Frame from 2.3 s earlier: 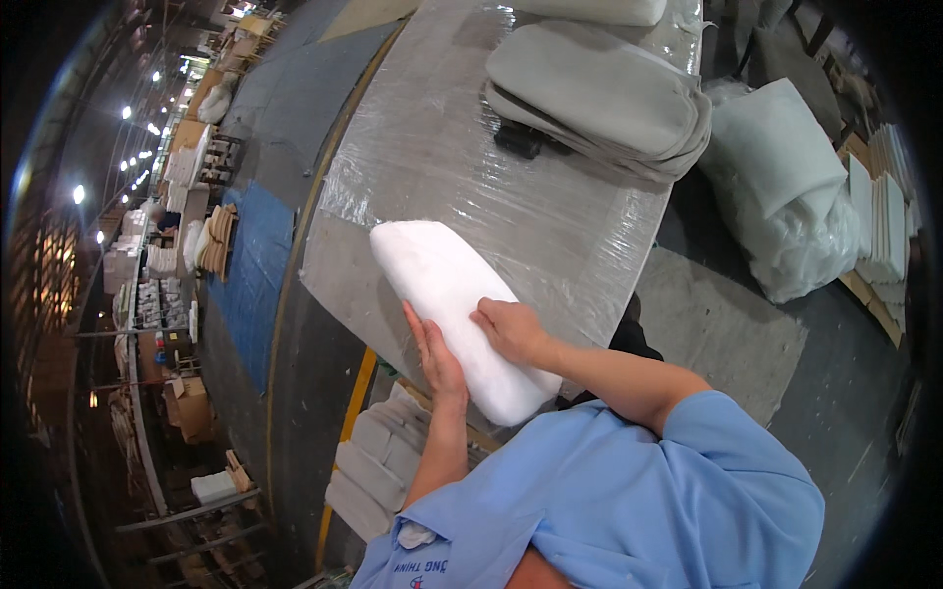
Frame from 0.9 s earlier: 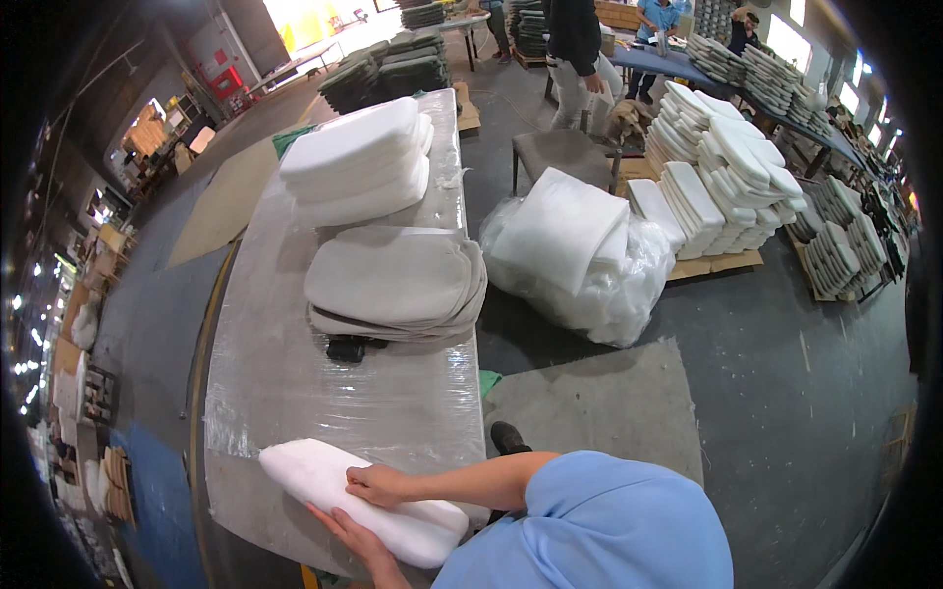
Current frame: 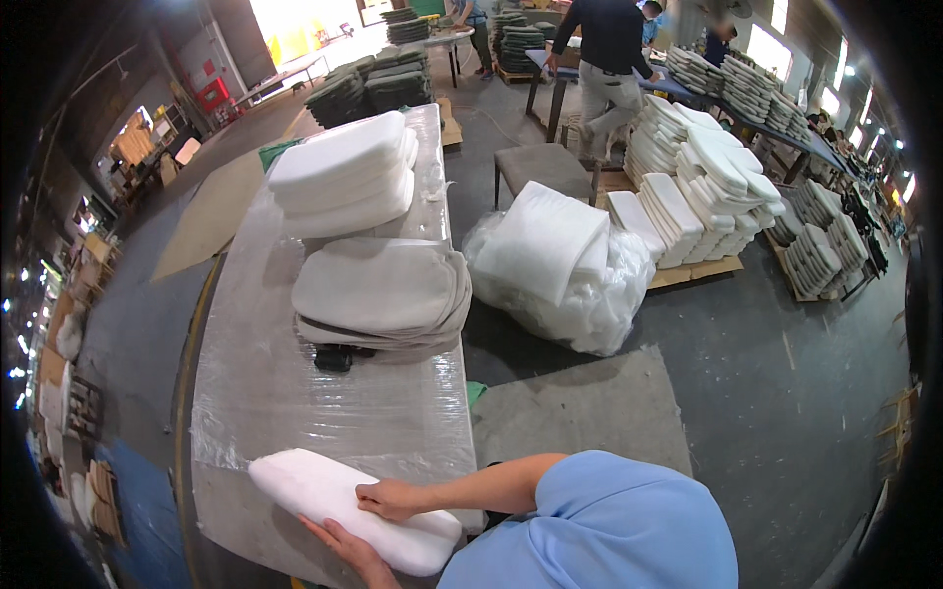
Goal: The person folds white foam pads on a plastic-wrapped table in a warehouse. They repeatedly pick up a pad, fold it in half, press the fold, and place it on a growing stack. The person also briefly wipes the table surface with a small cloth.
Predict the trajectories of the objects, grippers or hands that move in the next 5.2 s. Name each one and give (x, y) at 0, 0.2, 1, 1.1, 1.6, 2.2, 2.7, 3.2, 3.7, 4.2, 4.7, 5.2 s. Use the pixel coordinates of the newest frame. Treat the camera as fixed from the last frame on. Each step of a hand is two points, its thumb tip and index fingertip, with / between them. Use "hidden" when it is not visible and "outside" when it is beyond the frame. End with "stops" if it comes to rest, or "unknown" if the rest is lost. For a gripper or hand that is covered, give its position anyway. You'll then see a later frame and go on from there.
white foam pad: (354, 508) (352, 509) (352, 506) (355, 503) (356, 499) (359, 515) (345, 523) (307, 512) (279, 510) (266, 512) (306, 505) (306, 469)
left hand: (323, 522)/(302, 513) (322, 521)/(302, 513) (326, 515)/(300, 508) (327, 510)/(301, 504) (323, 506)/(299, 499) (358, 547)/(367, 525) (324, 561)/(334, 534) (275, 567)/(282, 533) (279, 575)/(268, 516) (298, 544)/(255, 531) (252, 541)/(223, 504) (229, 515)/(196, 480)
right hand: (356, 506)/(362, 501) (356, 502)/(362, 497) (351, 513)/(359, 506) (356, 507)/(364, 501) (360, 495)/(370, 495) (397, 486)/(403, 486) (364, 517)/(367, 512) (298, 522)/(302, 525) (302, 496)/(310, 501) (272, 490)/(288, 501) (230, 476)/(253, 485) (229, 479)/(231, 483)

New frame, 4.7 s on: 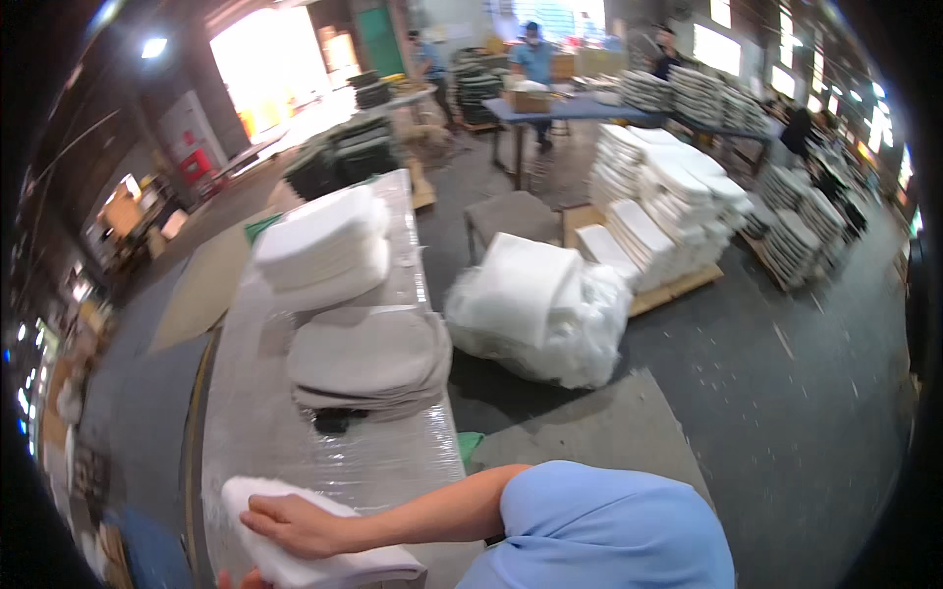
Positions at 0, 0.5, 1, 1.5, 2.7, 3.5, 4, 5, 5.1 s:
white foam pad: (312, 542) (312, 513) (323, 527) (310, 568) (281, 577) (277, 579) (287, 581) (305, 569) (305, 566)
left hand: (264, 573)/(237, 543) (242, 552)/(212, 522) (246, 563)/(217, 525) (260, 578)/(226, 538) (245, 579)/(215, 555) (245, 585)/(212, 557) (241, 587)/(212, 558) stops
right hand: (243, 515)/(264, 525) (242, 521)/(243, 527) (241, 541)/(245, 545) (263, 550)/(273, 559) outside/(283, 586) outside outside/(294, 587) (282, 581)/(288, 573) (277, 579)/(282, 570)

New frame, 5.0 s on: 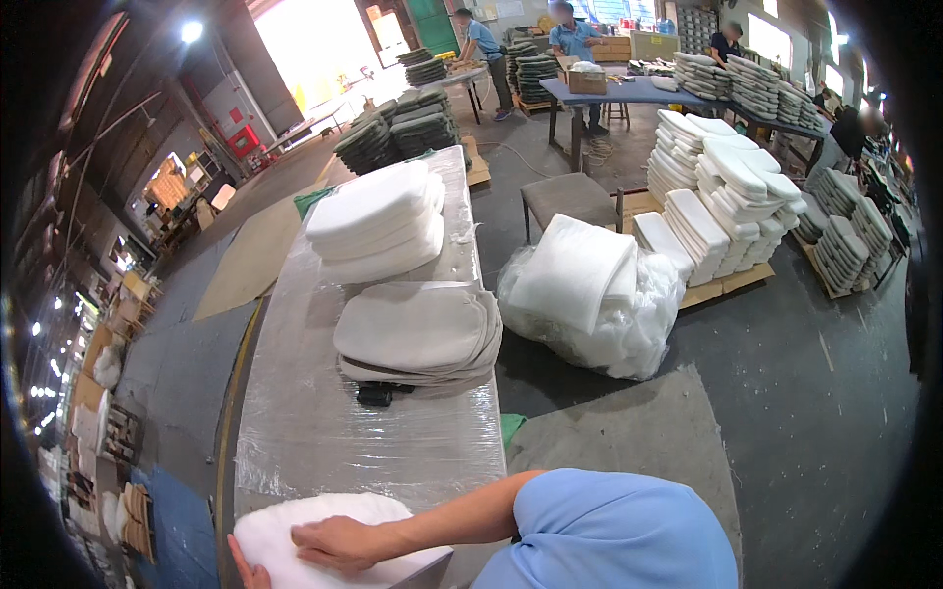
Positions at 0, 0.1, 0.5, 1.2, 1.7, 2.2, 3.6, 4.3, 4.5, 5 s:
left hand: (259, 566)/(234, 536) (259, 564)/(235, 535) (259, 556)/(233, 528) (267, 571)/(240, 545) (264, 576)/(239, 550) (273, 579)/(245, 551) (267, 571)/(242, 545) stops
right hand: (306, 556)/(314, 548) (302, 553)/(308, 545) (285, 579)/(284, 563) (312, 580)/(318, 568) outside/(346, 581) outside/(318, 583) outside/(321, 585) outside outside outside

